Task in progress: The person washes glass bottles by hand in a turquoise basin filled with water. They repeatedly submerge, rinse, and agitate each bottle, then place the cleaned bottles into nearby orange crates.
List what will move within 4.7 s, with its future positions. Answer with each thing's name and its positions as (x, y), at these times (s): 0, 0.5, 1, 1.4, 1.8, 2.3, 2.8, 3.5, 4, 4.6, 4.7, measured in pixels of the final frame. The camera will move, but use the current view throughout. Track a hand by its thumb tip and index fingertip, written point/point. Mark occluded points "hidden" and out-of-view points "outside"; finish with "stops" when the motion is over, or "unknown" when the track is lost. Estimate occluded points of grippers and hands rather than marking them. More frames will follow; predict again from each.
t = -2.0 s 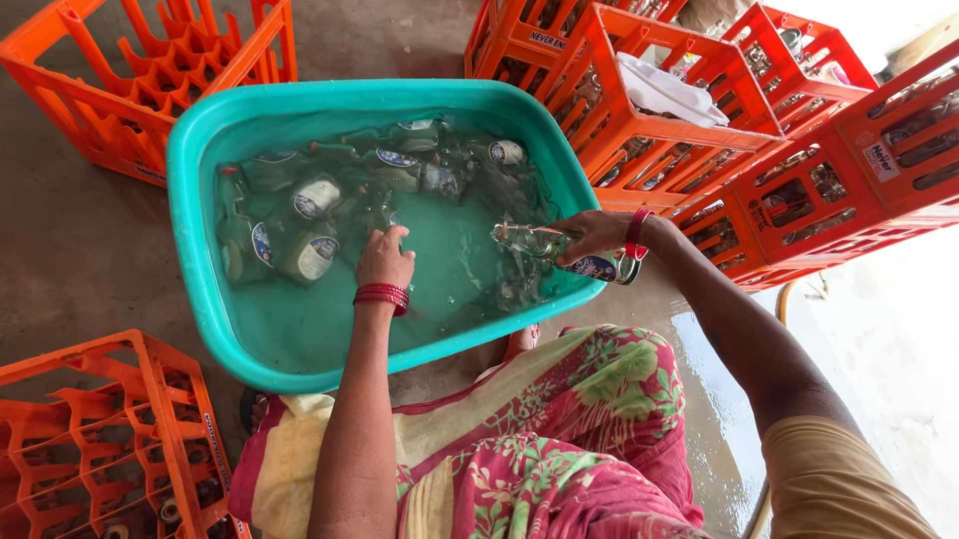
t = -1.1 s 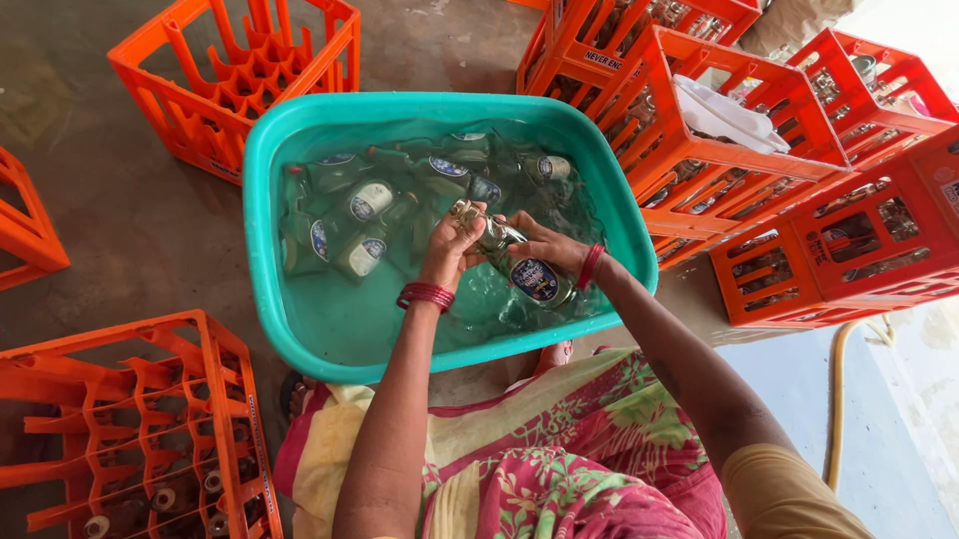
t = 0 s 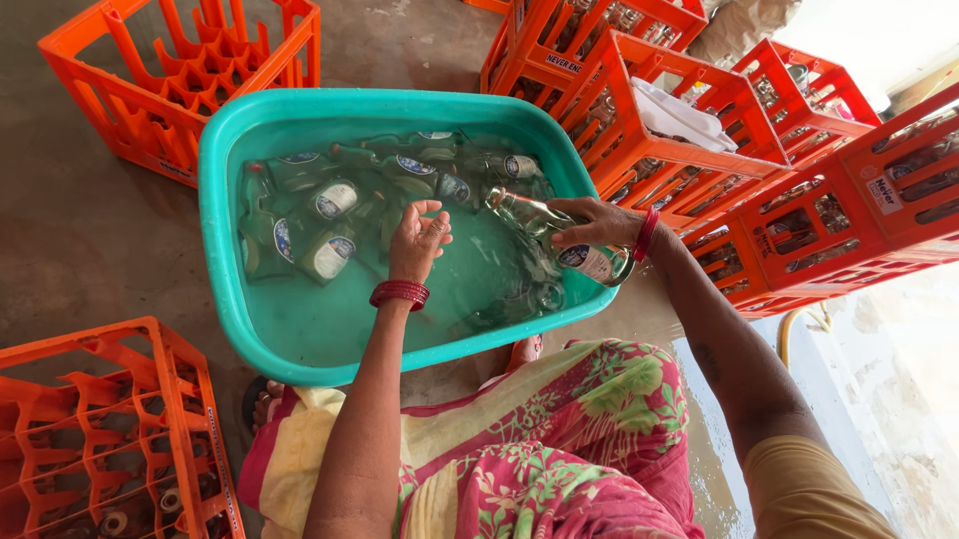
clear glass bottle with blue label: (562, 238) (574, 243) (583, 241) (589, 238) (596, 238) (599, 230) (588, 228) (551, 232) (527, 241) (271, 365) (163, 465)
left hand: (446, 215)/(438, 209) (447, 215)/(440, 208) (448, 216)/(442, 209) (448, 216)/(442, 210) (448, 217)/(443, 211) (450, 215)/(443, 209) (453, 213)/(446, 207) (480, 223)/(489, 224) (488, 218)/(474, 198) (179, 361)/(127, 337) (60, 486)/outside
right hand: (556, 242)/(550, 205) (561, 246)/(552, 216) (570, 242)/(565, 211) (574, 241)/(563, 212) (580, 245)/(564, 219) (580, 242)/(573, 206) (570, 251)/(558, 207) (561, 264)/(542, 212) (524, 272)/(498, 207) (527, 298)/(516, 280) (519, 296)/(516, 286)

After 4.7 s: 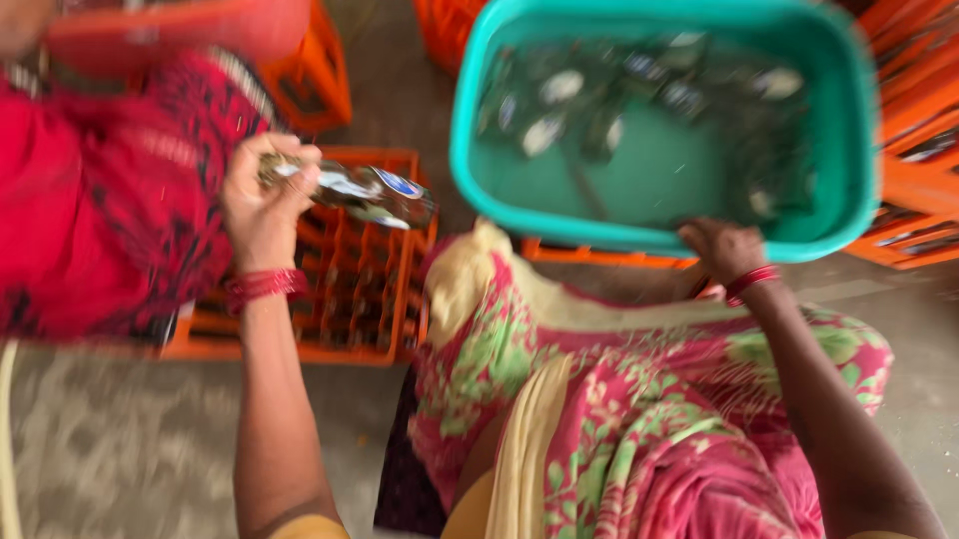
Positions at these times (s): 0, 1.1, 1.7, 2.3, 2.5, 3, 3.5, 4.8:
clear glass bottle with blue label: (360, 189) (270, 306) (299, 292) hidden hidden hidden hidden hidden
clear glass bottle with blue label: hidden hidden hidden hidden hidden (734, 215) (650, 193) (639, 195)
left hand: (314, 167)/(290, 141) (264, 303)/(246, 300) (289, 289)/(285, 281) (372, 162)/(364, 144) (533, 158)/(541, 140) (633, 201)/(640, 189) (634, 166)/(620, 162) (622, 181)/(625, 162)
right hand: (685, 235)/(688, 227) (684, 222)/(681, 224) (695, 260)/(696, 264) (747, 220)/(770, 177) (749, 213)/(770, 179) (722, 225)/(762, 202) (641, 219)/(663, 183) (614, 205)/(643, 187)

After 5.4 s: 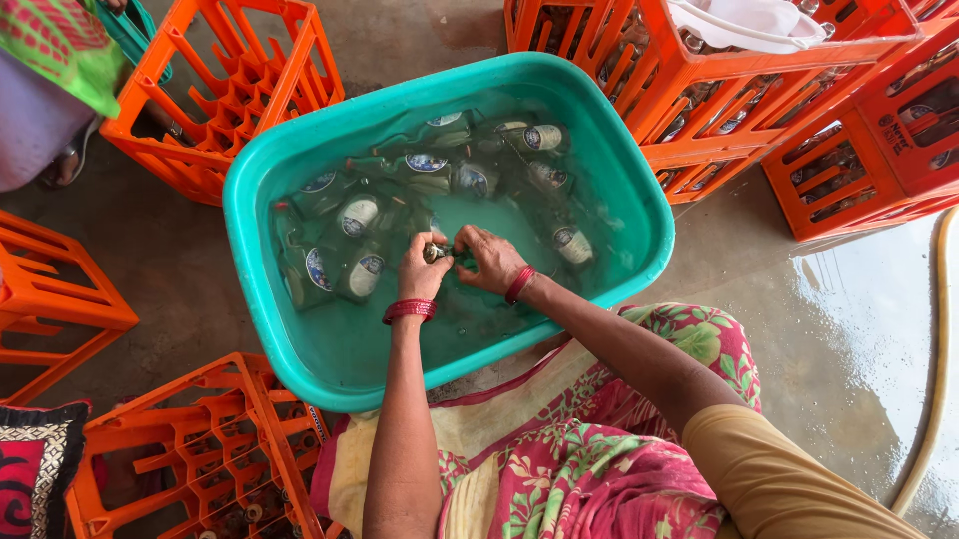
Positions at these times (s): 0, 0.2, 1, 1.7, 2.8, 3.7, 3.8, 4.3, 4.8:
clear glass bottle with blue label: (470, 260) (472, 260) (502, 231) (525, 219) (539, 227) (515, 227) (519, 194) (544, 188) (577, 192)
left hand: (451, 258)/(440, 242) (450, 255)/(439, 239) (448, 244)/(450, 239) (746, 212)/(754, 180) (567, 60)/(564, 74) (427, 295)/(419, 278) (431, 289)/(423, 271) (459, 266)/(456, 253) (437, 272)/(440, 261)
right hand: (459, 268)/(461, 245) (456, 263)/(460, 246) (489, 255)/(503, 216) (516, 238)/(539, 210) (517, 229)/(536, 211) (513, 241)/(519, 199) (513, 207)/(533, 171) (542, 190)/(543, 176) (557, 204)/(567, 160)

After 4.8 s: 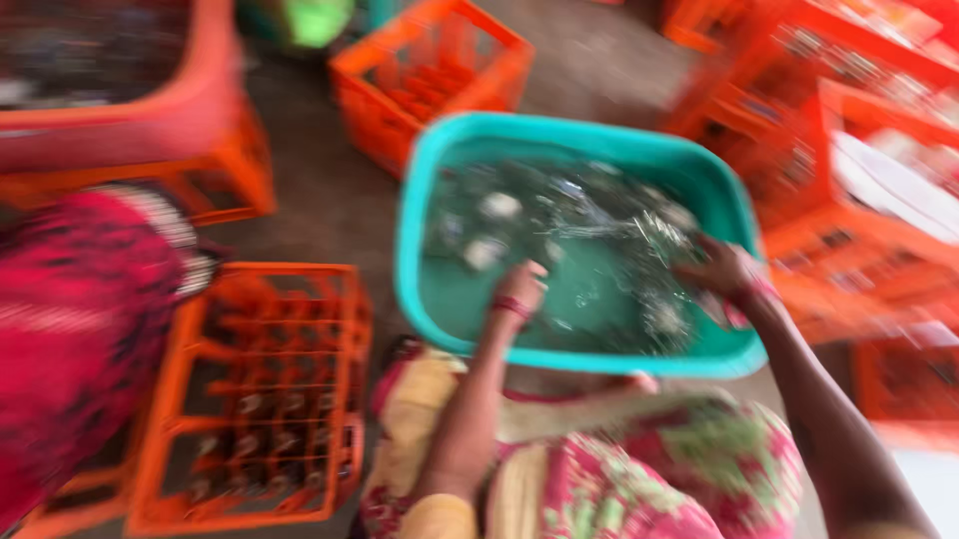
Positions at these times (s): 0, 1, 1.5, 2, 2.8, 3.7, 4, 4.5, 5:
clear glass bottle with blue label: (694, 269) (679, 321) (579, 297) (596, 280) (645, 313) (698, 293) (706, 298) (710, 294) (716, 293)
left hand: (532, 280)/(539, 272) (550, 277)/(555, 261) (555, 231)/(546, 230) (556, 237)/(571, 223) (594, 260)/(584, 232) (570, 278)/(578, 270) (571, 288)/(578, 279) stops
right hand: (675, 270)/(693, 241) (668, 332)/(680, 300) (567, 290)/(569, 266) (587, 301)/(599, 259) (628, 303)/(625, 286) (681, 280)/(676, 263) (685, 283)/(680, 268) (689, 282)/(684, 274) (689, 283)/(686, 274)

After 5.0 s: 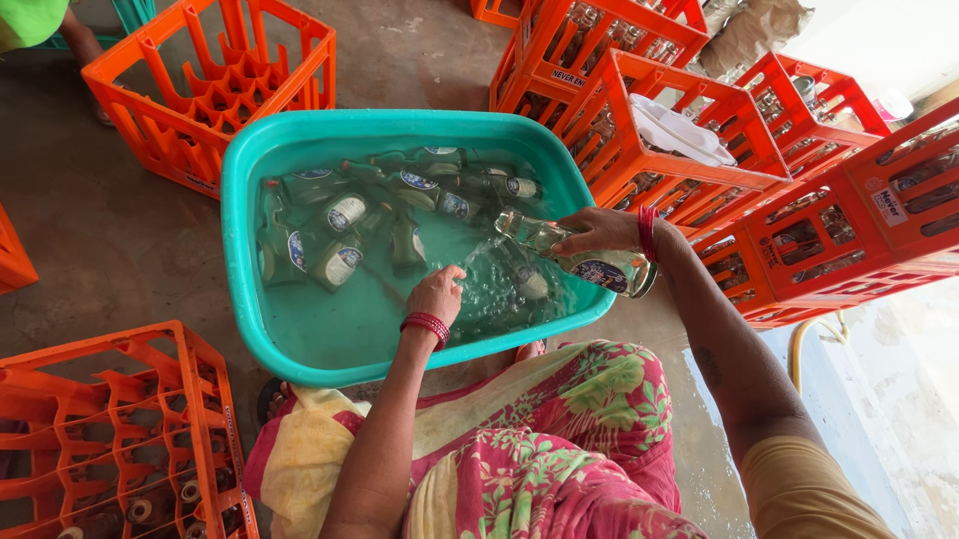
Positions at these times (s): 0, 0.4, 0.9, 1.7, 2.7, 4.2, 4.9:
left hand: (455, 286)/(460, 276) (455, 284)/(460, 274) (456, 283)/(461, 272) (457, 282)/(461, 271) (456, 279)/(460, 268) (411, 244)/(416, 234) (406, 244)/(411, 233)

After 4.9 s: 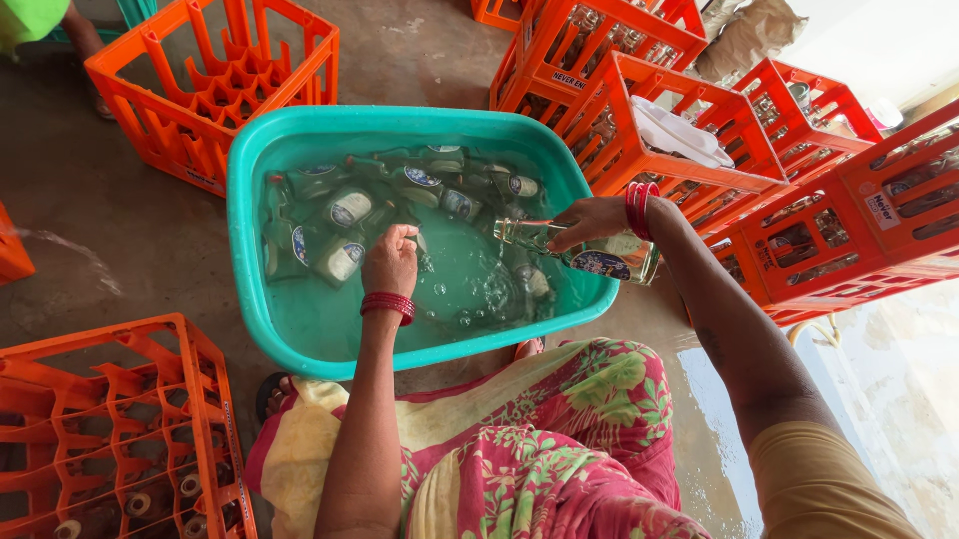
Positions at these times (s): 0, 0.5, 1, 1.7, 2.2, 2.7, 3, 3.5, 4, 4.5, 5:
clear glass bottle with blue label: (581, 249) (486, 241) (463, 249) stops
left hand: (408, 242)/(413, 231) (445, 296)/(439, 281) (457, 310)/(451, 293) (455, 309)/(449, 290) (457, 307)/(451, 289) (458, 308)/(452, 290) (459, 300)/(455, 283) (430, 249)/(433, 236) stops
right hand: (552, 248)/(557, 245) (471, 235)/(479, 228) (455, 254)/(464, 229) (458, 258)/(465, 233) stops

